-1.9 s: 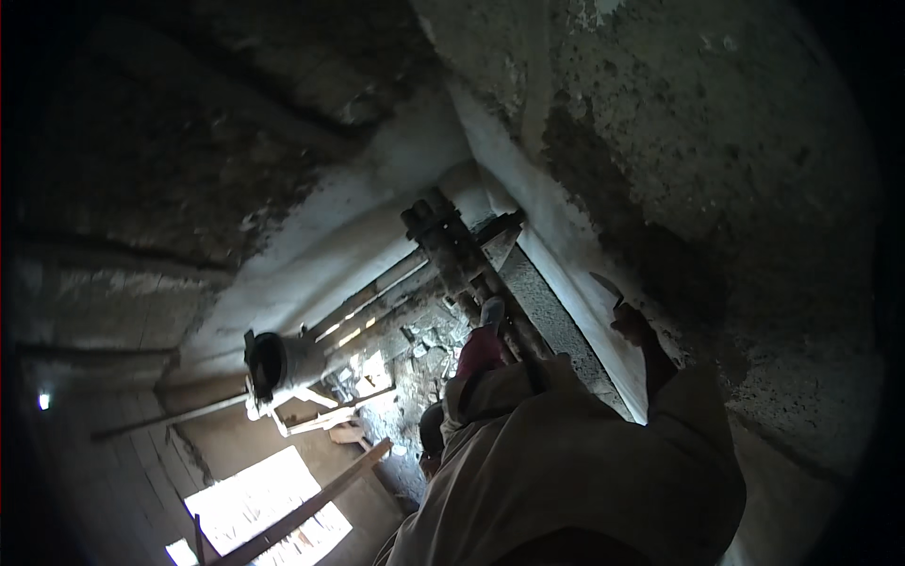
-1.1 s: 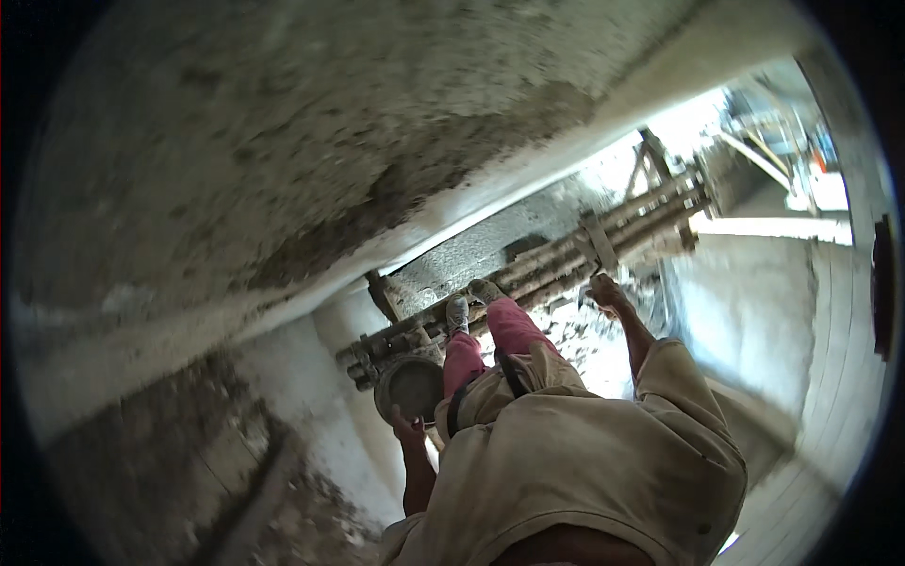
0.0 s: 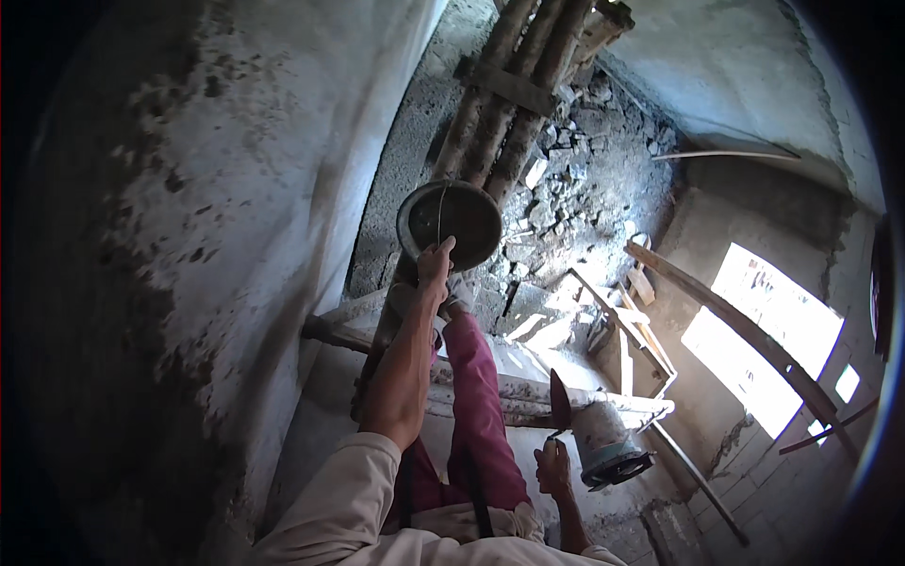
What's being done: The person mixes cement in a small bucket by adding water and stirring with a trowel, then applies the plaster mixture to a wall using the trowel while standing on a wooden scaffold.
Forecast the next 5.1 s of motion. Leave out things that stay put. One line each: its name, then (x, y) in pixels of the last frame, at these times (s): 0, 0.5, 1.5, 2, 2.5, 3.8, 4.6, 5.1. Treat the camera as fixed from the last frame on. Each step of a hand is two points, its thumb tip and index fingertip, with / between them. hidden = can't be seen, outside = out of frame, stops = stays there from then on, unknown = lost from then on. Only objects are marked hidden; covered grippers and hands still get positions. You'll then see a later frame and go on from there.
pointed metal trowel: (559, 405) (512, 245) (483, 244) (596, 283) hidden hidden hidden (202, 283)
left hand: (450, 239)/(450, 251) (356, 347)/(344, 330) (367, 487)/(353, 477) unknown
right hand: (536, 454)/(551, 442) (506, 286)/(517, 281) (477, 293)/(484, 284) (392, 462)/(340, 461) unknown

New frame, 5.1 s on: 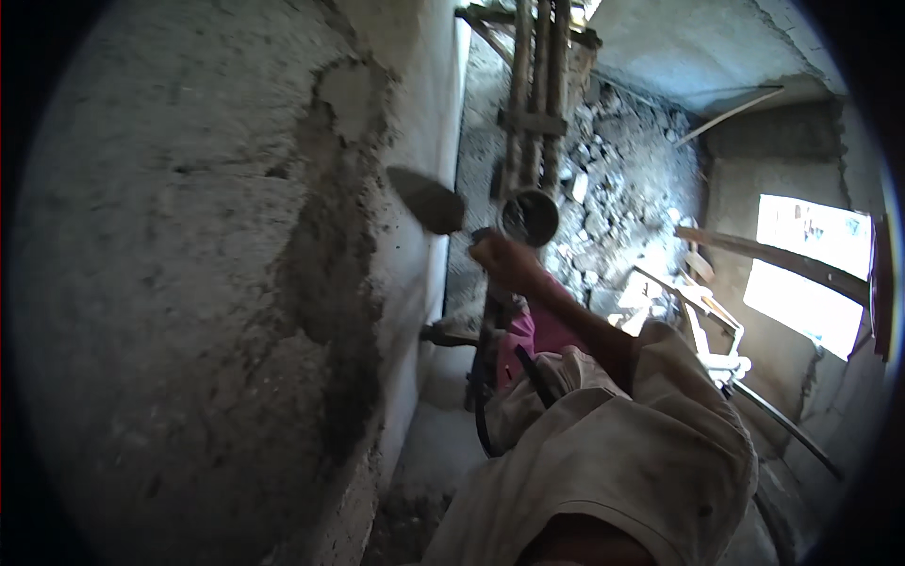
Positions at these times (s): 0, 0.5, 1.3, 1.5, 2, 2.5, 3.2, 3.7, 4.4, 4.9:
pointed metal trowel: (431, 204) (555, 212) (526, 224) (533, 231) (441, 209) (484, 256) (709, 269) (262, 351) hidden hidden
left hand: (198, 535)/outside (527, 395)/(502, 389) (521, 404)/(500, 401) (441, 396)/(420, 385) (199, 536)/(170, 543) (189, 515)/(165, 503) outside outside (206, 556)/outside outside
right hand: (475, 255)/(481, 247) (568, 229)/(569, 224) (538, 257)/(546, 258) (546, 261)/(552, 257) (496, 268)/(489, 270) (528, 316)/(512, 308) (646, 320)/(652, 304) (317, 462)/(315, 436) (381, 188)/(379, 210) (389, 268)/(384, 281)

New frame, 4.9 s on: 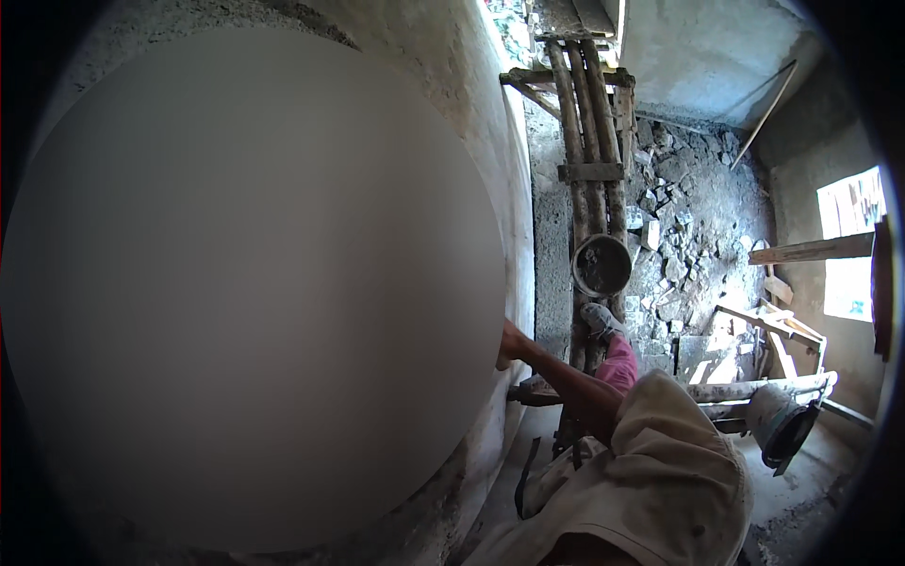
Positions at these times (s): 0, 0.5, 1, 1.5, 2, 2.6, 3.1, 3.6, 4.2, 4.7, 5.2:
pointed metal trowel: hidden (398, 233) (542, 266) (620, 288) (613, 282) (615, 288) (619, 259) (626, 270) (594, 289) (599, 285) (602, 295)
left hand: (236, 562)/outside (243, 556)/outside (288, 556)/(231, 559) (546, 461)/(538, 454) (593, 460)/(602, 460) (585, 466)/(596, 465) (587, 469)/(596, 468) (575, 491)/(584, 490) (564, 491)/(570, 495) (539, 490)/(538, 490) (499, 485)/(495, 473)
right hand: (466, 301)/(463, 316) (430, 279)/(433, 290) (437, 339)/(439, 348) (640, 313)/(638, 304) (631, 289)/(631, 283) (631, 294)/(629, 290) (633, 276)/(631, 270) (639, 286)/(636, 281) (610, 311)/(612, 304) (613, 315)/(614, 310) (615, 331)/(605, 336)

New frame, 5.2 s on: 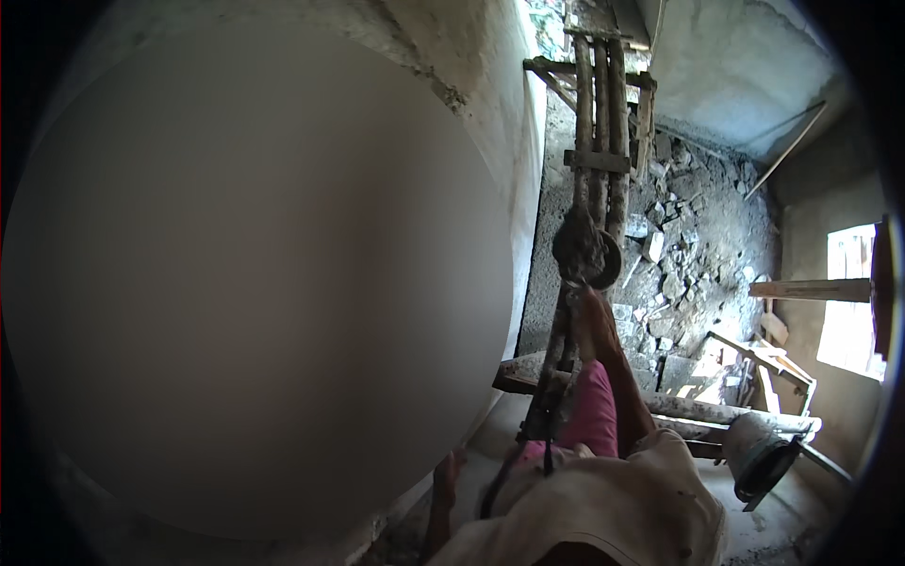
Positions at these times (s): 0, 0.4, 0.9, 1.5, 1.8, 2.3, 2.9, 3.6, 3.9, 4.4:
pointed metal trowel: (578, 252) (762, 208) (225, 437) (394, 281) (375, 356) (377, 288) (360, 290) (649, 308) (648, 325) (664, 325)
left hand: (446, 453)/(445, 442) (423, 495)/(424, 490) (461, 526)/(462, 520) (492, 526)/(492, 519) (478, 522)/(480, 516) (477, 514)/(479, 507) (472, 531)/(472, 522) (521, 389)/(514, 391) (558, 307)/(551, 322) (580, 288)/(575, 297)
right hand: (589, 291)/(578, 298) (683, 261)/(687, 245) (301, 479)/(306, 459) (414, 320)/(408, 333) (394, 394)/(384, 404) (389, 339)/(386, 351) (375, 342)/(374, 361) (641, 355)/(650, 352) (640, 376)/(650, 367) (645, 366)/(658, 360)

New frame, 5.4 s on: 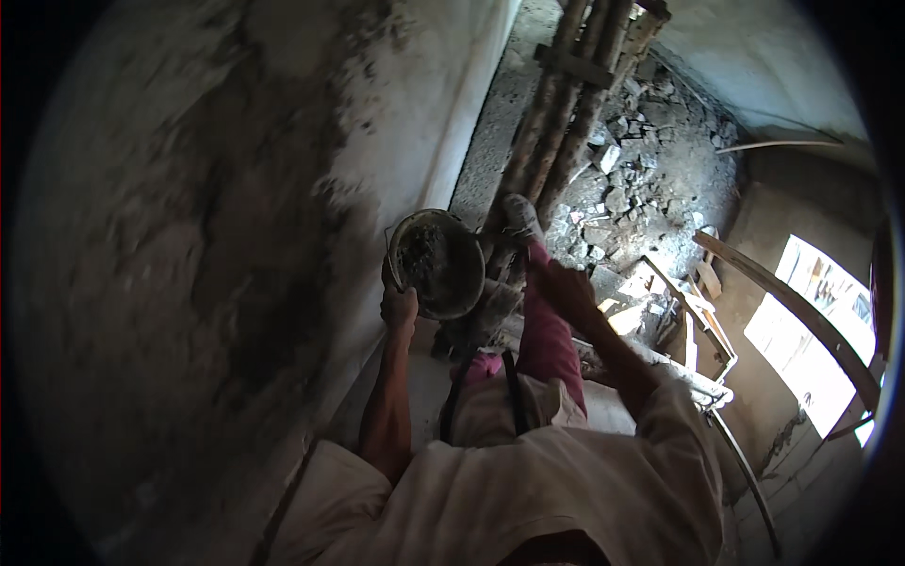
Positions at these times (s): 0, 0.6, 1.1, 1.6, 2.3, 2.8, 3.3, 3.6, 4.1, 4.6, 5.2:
small dark mortar bucket: (436, 265) (361, 433) (371, 454) (378, 430) (379, 423) (395, 419) (377, 414) (373, 419) (375, 439) (368, 446) (365, 464)
pointed metal trowel: (506, 243) (394, 382) (392, 428) (435, 390) (133, 321) hidden hidden hidden (247, 334) (411, 379) (409, 402)
left hand: (410, 289)/(394, 281) (366, 426)/(351, 406) (365, 446)/(353, 429) (367, 429)/(354, 411) (376, 443)/(362, 427) (391, 445)/(377, 430) (379, 434)/(366, 417) (364, 433)/(352, 416) (372, 449)/(358, 434) (363, 433)/(344, 413) (349, 446)/(338, 420)
right hand: (539, 281)/(538, 267) (438, 401)/(438, 390) (426, 451)/(429, 442) (470, 443)/(457, 434) (208, 418)/(202, 388) (327, 192)/(338, 194) (271, 271)/(273, 284) (304, 336)/(305, 343) (294, 374)/(302, 364) (450, 407)/(445, 390) (451, 443)/(445, 431)

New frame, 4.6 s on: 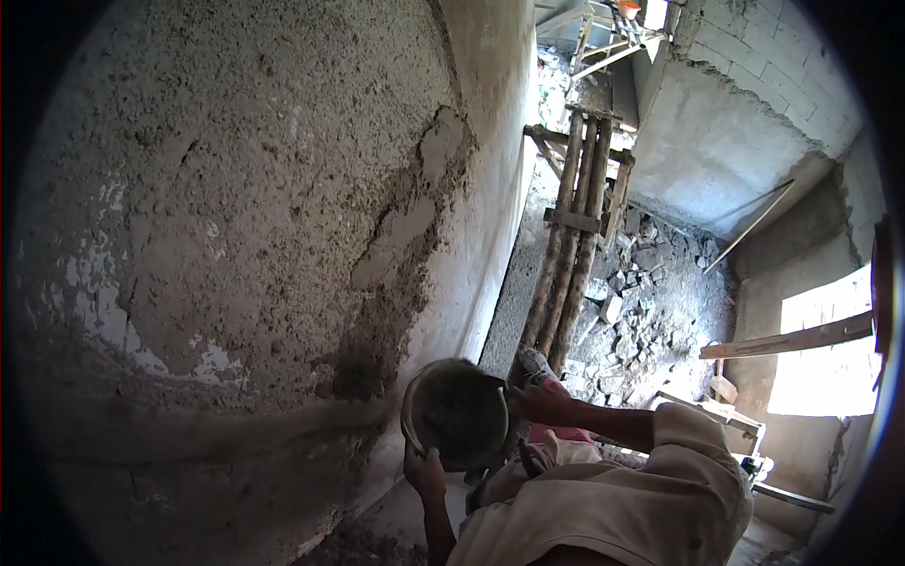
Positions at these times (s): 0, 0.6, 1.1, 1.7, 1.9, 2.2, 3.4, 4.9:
small dark mortar bucket: (457, 416) (468, 406) (459, 405) (466, 427) (447, 438) (422, 463) (416, 497) (419, 480)
pointed metal trowel: (488, 389) (482, 417) (489, 377) (473, 443) (465, 441) (430, 470) (334, 368) (317, 381)
left hand: (436, 447)/(418, 432) (427, 442)/(419, 422) (430, 437)/(417, 419) (436, 462)/(422, 443) (424, 475)/(409, 456) (400, 491)/(389, 473) (399, 523)/(387, 514) (413, 521)/(398, 510)
right hand: (520, 412)/(515, 400) (520, 449)/(512, 450) (548, 403)/(535, 388) (522, 457)/(516, 449) (517, 460)/(508, 449) (478, 505)/(474, 492) (368, 449)/(374, 425) (357, 428)/(357, 444)

